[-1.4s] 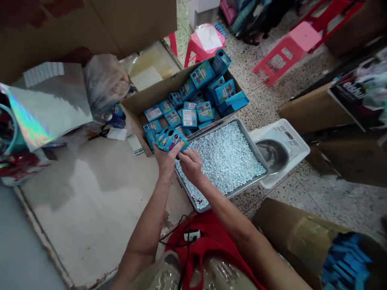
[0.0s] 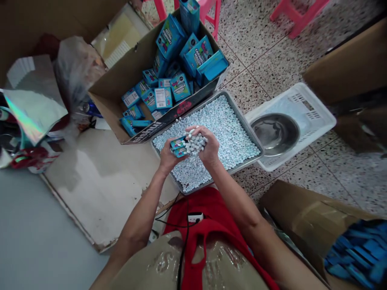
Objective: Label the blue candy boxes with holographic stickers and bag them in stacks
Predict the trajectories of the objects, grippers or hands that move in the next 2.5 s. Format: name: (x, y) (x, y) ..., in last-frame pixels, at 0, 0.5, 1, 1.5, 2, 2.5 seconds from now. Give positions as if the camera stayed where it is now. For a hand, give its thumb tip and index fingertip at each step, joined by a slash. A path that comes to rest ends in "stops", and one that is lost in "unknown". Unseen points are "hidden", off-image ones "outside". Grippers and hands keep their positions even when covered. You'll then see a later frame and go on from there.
small blue candy box: (178, 144) (177, 148) (170, 150) (173, 152) (181, 155) (175, 150)
small blue candy box: (180, 152) (179, 156) (172, 157) (176, 159) (183, 163) (178, 157)
handful of pale blue candies: (195, 143) (181, 149) hidden hidden hidden hidden
handful of pale blue candies: hidden hidden hidden (197, 146) (196, 156) hidden
left hand: (190, 157)/(179, 142) (186, 158)/(178, 145) (168, 156)/(167, 146) (178, 163)/(171, 150) (186, 164)/(180, 152) (181, 160)/(173, 148)
right hand: (201, 130)/(194, 137) (187, 141)/(183, 152) (191, 161)/(194, 148) (194, 145)/(195, 142) (203, 149)/(194, 149) (191, 150)/(183, 152)

